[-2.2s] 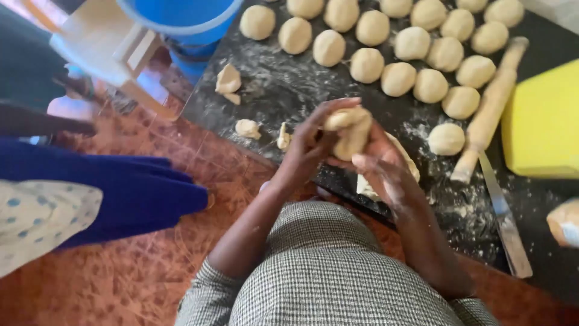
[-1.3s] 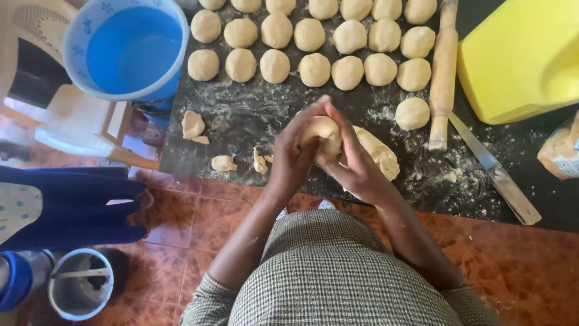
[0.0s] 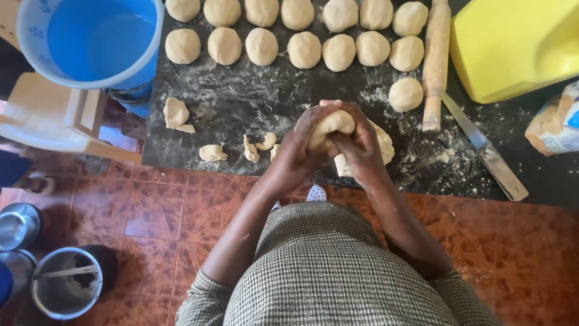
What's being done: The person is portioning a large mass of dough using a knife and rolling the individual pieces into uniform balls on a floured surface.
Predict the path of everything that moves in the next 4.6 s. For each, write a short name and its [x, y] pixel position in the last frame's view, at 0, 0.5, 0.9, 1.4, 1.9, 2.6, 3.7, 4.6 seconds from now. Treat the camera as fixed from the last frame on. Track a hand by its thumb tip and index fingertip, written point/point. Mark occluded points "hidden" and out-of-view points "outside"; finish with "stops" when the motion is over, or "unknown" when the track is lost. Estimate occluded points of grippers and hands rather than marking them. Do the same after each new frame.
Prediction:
dough ball: [331, 129] [329, 132] [327, 134] [325, 135] [320, 136] [292, 150] [375, 90] [375, 90]
knife with wooden handle: [486, 149] [486, 149] [486, 149] [486, 149] [486, 149] [486, 149] [485, 140] [324, 176]
large dough mass: [375, 149] [375, 149] [375, 149] [375, 149] [375, 149] [375, 149] [363, 143] [337, 153]
left hand: [331, 155]/[338, 107] [319, 148]/[321, 104] [322, 148]/[322, 111] [327, 156]/[333, 114] [312, 143]/[319, 116] [285, 120]/[303, 108] [348, 139]/[334, 124] [317, 176]/[305, 150]
right hand: [328, 133]/[326, 102] [326, 136]/[326, 110] [331, 138]/[327, 109] [331, 145]/[322, 119] [327, 166]/[316, 112] [300, 162]/[284, 127] [470, 155]/[484, 147] [327, 220]/[322, 189]

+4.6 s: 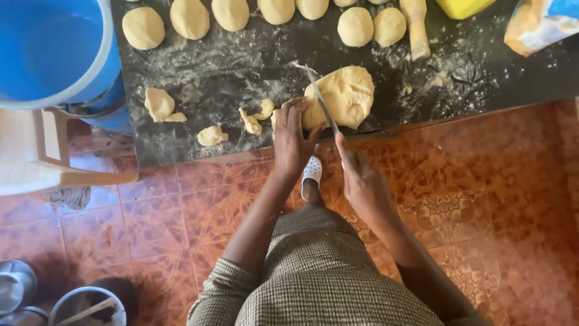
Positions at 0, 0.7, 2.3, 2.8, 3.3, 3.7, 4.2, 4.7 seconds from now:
knife with wooden handle: [333, 127] [351, 172] [464, 56] [465, 68] stops
dough ball: hidden [307, 117] [429, 71] [270, 63] [260, 86] [300, 67] [279, 72] [270, 68]
left hand: [327, 127]/[310, 103] [311, 124]/[308, 108] [431, 64]/[422, 55] [266, 65]/[256, 45] [253, 90]/[242, 77] [303, 83]/[289, 58] [274, 82]/[268, 62] [264, 86]/[265, 71]
right hand: [349, 167]/[339, 136] [366, 209]/[356, 176] [543, 28]/[547, 9] unknown

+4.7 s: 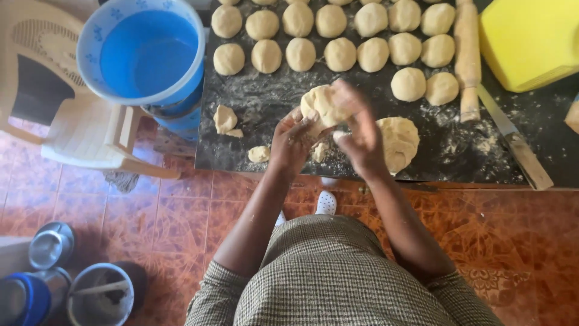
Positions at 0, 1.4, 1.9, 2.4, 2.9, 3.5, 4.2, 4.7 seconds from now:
dough ball: [324, 106] [325, 126] [322, 108] [322, 113] [312, 124] [323, 133] [308, 136] [321, 139]
left hand: [316, 119]/[318, 107] [319, 126]/[325, 114] [315, 109]/[322, 90] [319, 125]/[320, 97] [314, 136]/[311, 107] [322, 152]/[323, 109] [307, 139]/[312, 115] [317, 159]/[315, 114]
right hand: [334, 131]/[331, 104] [328, 138]/[327, 97] [325, 133]/[327, 86] [320, 125]/[323, 93] [316, 131]/[316, 101] [323, 139]/[317, 102] [318, 140]/[314, 102] [318, 141]/[317, 112]

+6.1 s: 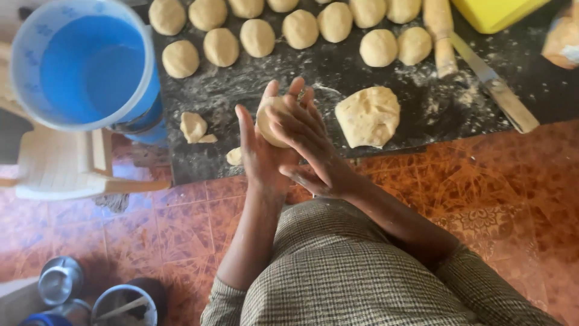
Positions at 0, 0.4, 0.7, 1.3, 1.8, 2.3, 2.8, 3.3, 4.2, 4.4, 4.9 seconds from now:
knife with wooden handle: [494, 84] [494, 84] [494, 84] [489, 77] [491, 103] [387, 160] [364, 120] [376, 170] [479, 132] [436, 142] [313, 132]
dough ball: [274, 120] [272, 133] [295, 120] [330, 56] [351, 64] stops
dough piece: hidden hidden hidden hidden hidden hidden hidden [347, 122] [332, 126] [324, 112] [318, 116]
left hand: [238, 111]/[270, 88] [265, 109]/[282, 88] [247, 106]/[269, 79] [348, 130]/[337, 99] [334, 72]/[335, 48] [371, 148]/[359, 93] [362, 141]/[343, 105] [338, 129]/[342, 106] [339, 126]/[340, 101] [313, 104]/[317, 96] [311, 136]/[299, 132]
right hand: [282, 160]/[277, 114] [284, 154]/[278, 115] [290, 135]/[288, 103] [487, 79]/[515, 58] [489, 127]/[506, 117] [398, 190]/[410, 159] [375, 158]/[370, 128] [388, 214]/[384, 183] [477, 170]/[494, 138] [441, 178]/[448, 147] [340, 168]/[328, 144]

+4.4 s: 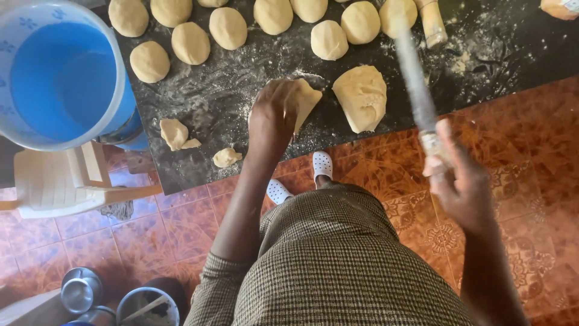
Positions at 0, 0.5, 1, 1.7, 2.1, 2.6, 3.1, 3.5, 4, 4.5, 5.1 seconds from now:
knife with wooden handle: [425, 122] [295, 125] [330, 149] [519, 78] [512, 58] [511, 68] stops
dough piece: [305, 101] [301, 104] [313, 106] [313, 106] [307, 100] [281, 114] [266, 105] [256, 100] [257, 123] [258, 129] [273, 121]
small dough scrap: hidden hidden [289, 120] [236, 86] stops
left hand: [291, 94]/[294, 85] [297, 127]/[283, 124] [284, 118]/[279, 116] [247, 96]/[244, 90] [313, 114]/[298, 84] [243, 129]/[262, 88] [230, 128]/[226, 105] [225, 135]/[222, 117] [238, 126]/[250, 116] [259, 131]/[245, 115] [277, 144]/[261, 112]
right hand: [433, 159]/[439, 127] [327, 159]/[312, 136] [366, 188]/[349, 165] [511, 114]/[522, 86] [509, 92]/[518, 69] [313, 125]/[314, 82] [268, 108]/[253, 90] [253, 104]/[234, 96] [246, 167]/[251, 98] [270, 163]/[257, 115] [282, 124]/[270, 99]

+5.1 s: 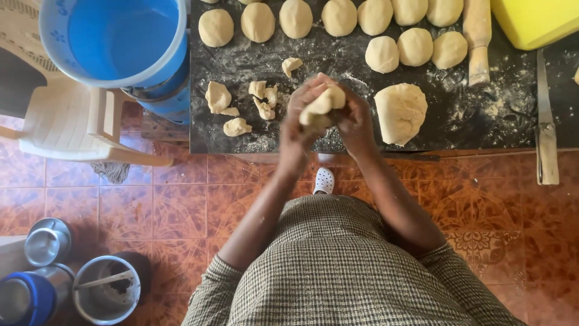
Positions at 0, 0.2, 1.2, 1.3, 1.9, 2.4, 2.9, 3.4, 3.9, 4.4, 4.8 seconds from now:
dough piece: [322, 106] [310, 109] [330, 110] [335, 110] [321, 118] [319, 112] [310, 105] [316, 113] [325, 113] [308, 107] [298, 118]
left hand: [328, 123]/[322, 89] [312, 110]/[311, 93] [320, 125]/[318, 80] [332, 125]/[315, 75] [314, 121]/[324, 86] [315, 111]/[321, 87] [306, 109]/[304, 80] [308, 118]/[307, 92] [323, 123]/[324, 89] [303, 117]/[295, 76] [272, 107]/[264, 84]
right hand: [328, 112]/[327, 84] [319, 131]/[323, 82] [328, 113]/[332, 86] [337, 113]/[338, 85] [320, 129]/[318, 96] [323, 137]/[322, 93] [319, 130]/[317, 84] [332, 121]/[336, 74] [327, 130]/[324, 86] [313, 102]/[312, 84] [301, 114]/[308, 89]

